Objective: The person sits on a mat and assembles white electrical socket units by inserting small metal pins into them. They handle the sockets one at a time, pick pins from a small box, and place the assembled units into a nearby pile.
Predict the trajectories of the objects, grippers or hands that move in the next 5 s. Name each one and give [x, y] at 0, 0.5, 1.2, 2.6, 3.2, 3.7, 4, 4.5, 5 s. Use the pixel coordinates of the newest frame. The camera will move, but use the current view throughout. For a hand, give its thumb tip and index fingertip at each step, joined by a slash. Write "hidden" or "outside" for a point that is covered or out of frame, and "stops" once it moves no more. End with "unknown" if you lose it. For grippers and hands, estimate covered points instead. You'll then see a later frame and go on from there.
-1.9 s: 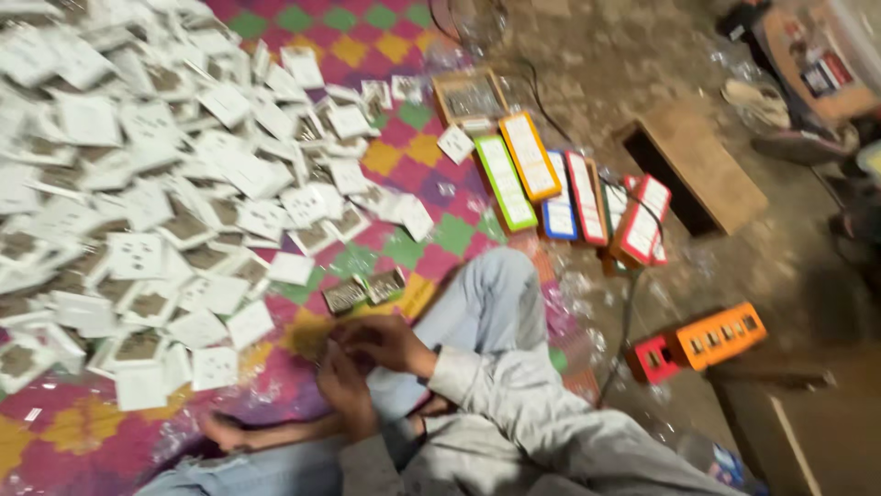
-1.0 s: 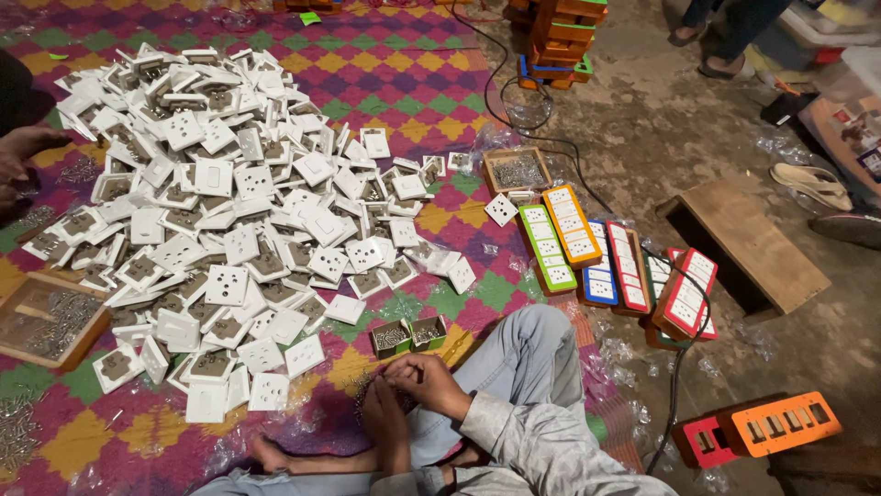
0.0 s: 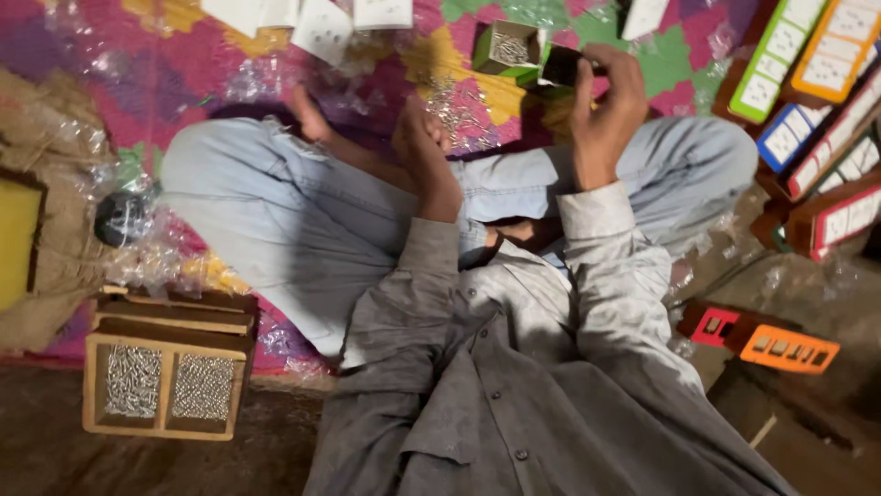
small bunch of metal pins: hidden hidden hidden hidden [480, 103] [482, 106] [481, 104] [490, 98] [514, 111]
left hand: [410, 99]/[423, 130] [414, 95]/[430, 122] [410, 89]/[427, 119] [366, 91]/[300, 78] [373, 87]/[301, 76] [376, 92]/[299, 80] [381, 91]/[300, 80] [373, 89]/[303, 77] [475, 94]/[471, 88]
right hand: [588, 61]/[591, 56] [554, 116]/[561, 128] [483, 118]/[485, 114] [488, 115]/[489, 86] [478, 109]/[483, 96] [480, 114]/[489, 103] [480, 110]/[486, 92] [490, 104]/[494, 95] [518, 114]/[524, 115]

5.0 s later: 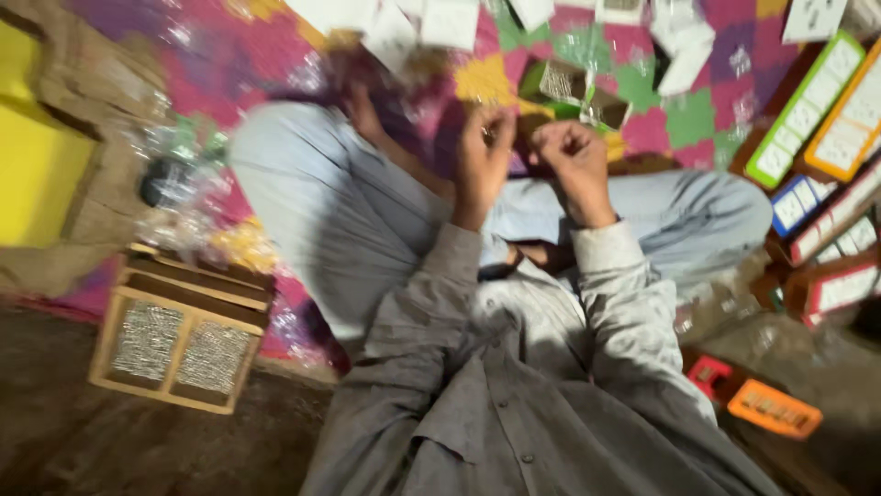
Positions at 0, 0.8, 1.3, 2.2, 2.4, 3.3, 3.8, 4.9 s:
small bunch of metal pins: [540, 141] [537, 120] [521, 105] [523, 91] [528, 95] hidden hidden hidden
left hand: [506, 121]/[503, 115] [533, 122]/[531, 120] [518, 100]/[520, 98] [516, 84]/[522, 118] [506, 79]/[521, 115] [457, 160]/[553, 114] [484, 193]/[566, 145] [538, 100]/[538, 96]
right hand: [543, 143]/[549, 145] [545, 115]/[537, 124] [528, 116]/[523, 111] [536, 109]/[529, 106] [542, 108]/[535, 104] [530, 111]/[523, 113] [521, 124]/[510, 126] [550, 111]/[547, 111]

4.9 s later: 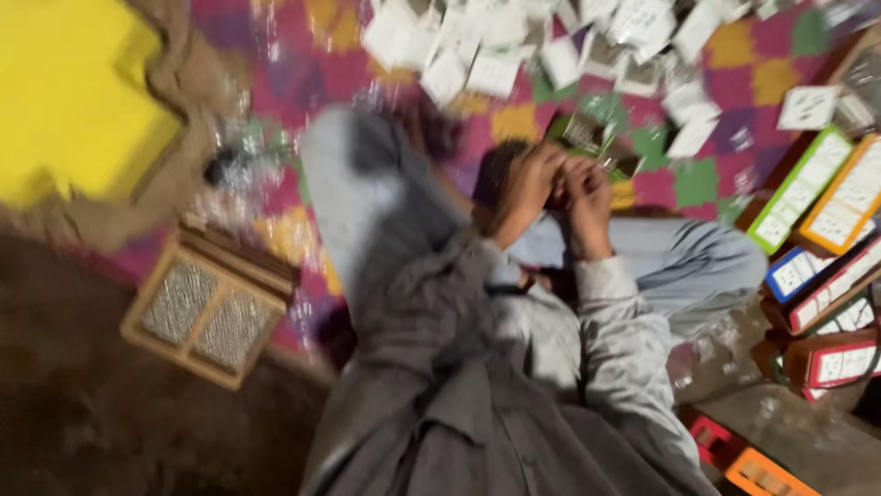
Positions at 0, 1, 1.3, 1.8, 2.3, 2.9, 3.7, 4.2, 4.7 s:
left hand: [559, 157]/[559, 154] [560, 159]/[554, 165] [555, 158]/[554, 171] [557, 157]/[555, 163] [559, 153]/[553, 166] [558, 147]/[554, 166] [556, 155]/[557, 169] [552, 149]/[547, 182] [552, 149]/[552, 163]

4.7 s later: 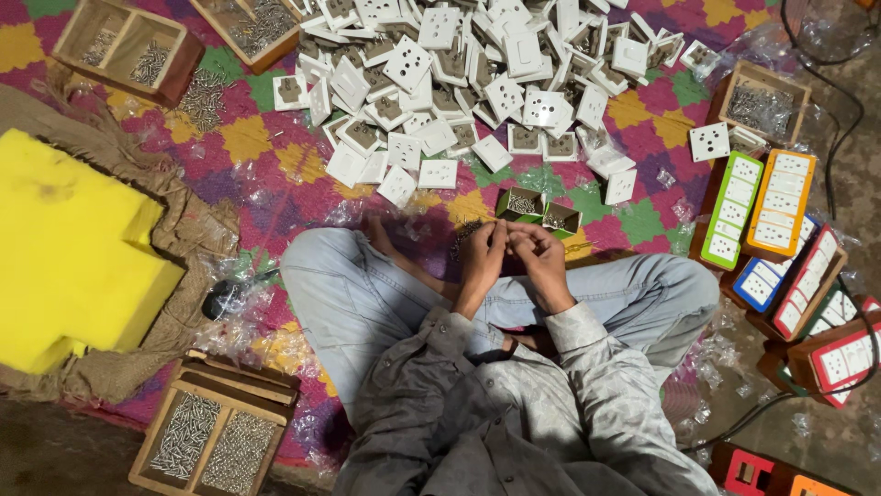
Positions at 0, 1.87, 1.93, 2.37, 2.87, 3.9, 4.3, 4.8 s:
left hand: [503, 222]/[507, 233] [517, 266]/[519, 248] [507, 264]/[512, 244] [505, 252]/[494, 266] [518, 233]/[514, 240] [546, 121]/[523, 156] [677, 386]/[651, 374] [523, 336]/[523, 338]
right hand: [515, 239]/[509, 227] [523, 237]/[512, 223] [512, 239]/[502, 225] [508, 245]/[511, 226] [537, 226]/[535, 212] [376, 329]/[378, 313] [536, 85]/[544, 78] [474, 250]/[465, 248]

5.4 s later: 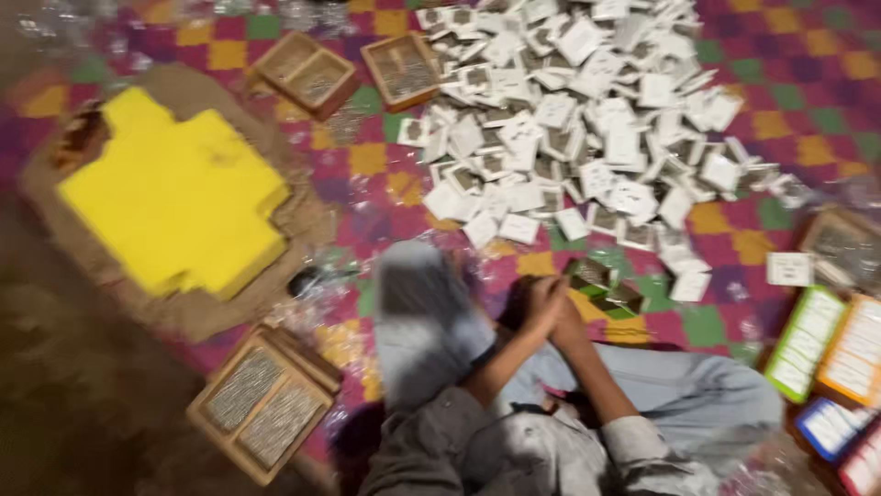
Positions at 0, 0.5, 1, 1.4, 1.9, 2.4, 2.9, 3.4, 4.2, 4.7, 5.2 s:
left hand: [562, 273]/[560, 274] [569, 268]/[563, 282] [581, 284]/[577, 288] [582, 299]/[580, 293] [581, 296]/[578, 294] stops
right hand: [527, 292]/[522, 278] [540, 296]/[545, 280] [582, 291]/[585, 285] [589, 288]/[594, 281] [589, 293]/[594, 285] [586, 292]/[583, 288] [585, 294]/[582, 289] [585, 295]/[582, 290] [588, 302]/[589, 293] [595, 299]/[592, 292] [596, 298]/[592, 295]

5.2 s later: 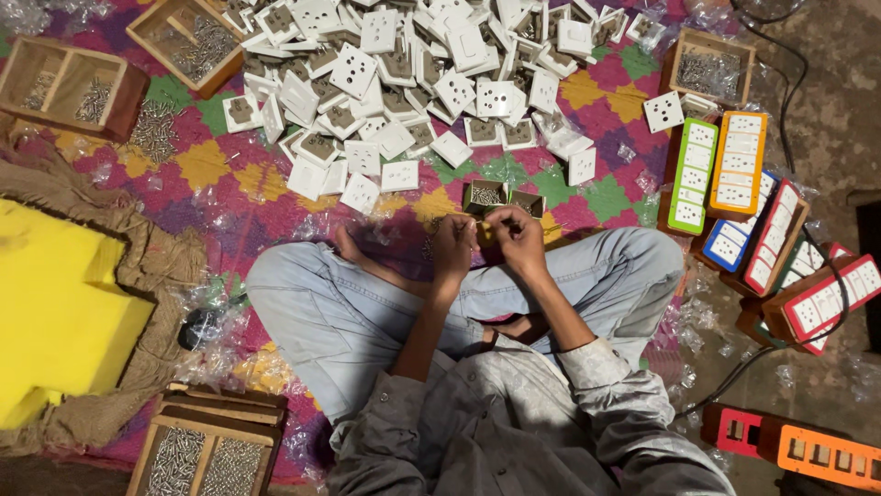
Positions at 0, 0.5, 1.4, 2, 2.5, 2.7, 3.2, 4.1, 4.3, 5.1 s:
small bunch of metal pins: [482, 222] [479, 224] [471, 223] [471, 225] [468, 225] [470, 227] [524, 195] hidden hidden hidden
left hand: [473, 216]/[473, 220] [475, 217]/[474, 220] [462, 211]/[472, 231] [465, 211]/[472, 231] [461, 213]/[468, 231] [456, 210]/[469, 234] [441, 210]/[463, 233] [416, 213]/[442, 234] [420, 216]/[445, 237] [461, 207]/[465, 222]
right hand: [491, 217]/[486, 215] [481, 220]/[476, 219] [475, 229]/[472, 225] [476, 229]/[475, 225] [472, 230]/[470, 226] [476, 227]/[476, 225] [521, 196]/[525, 194] [467, 252]/[468, 242] [466, 251]/[467, 239] [493, 221]/[494, 212]

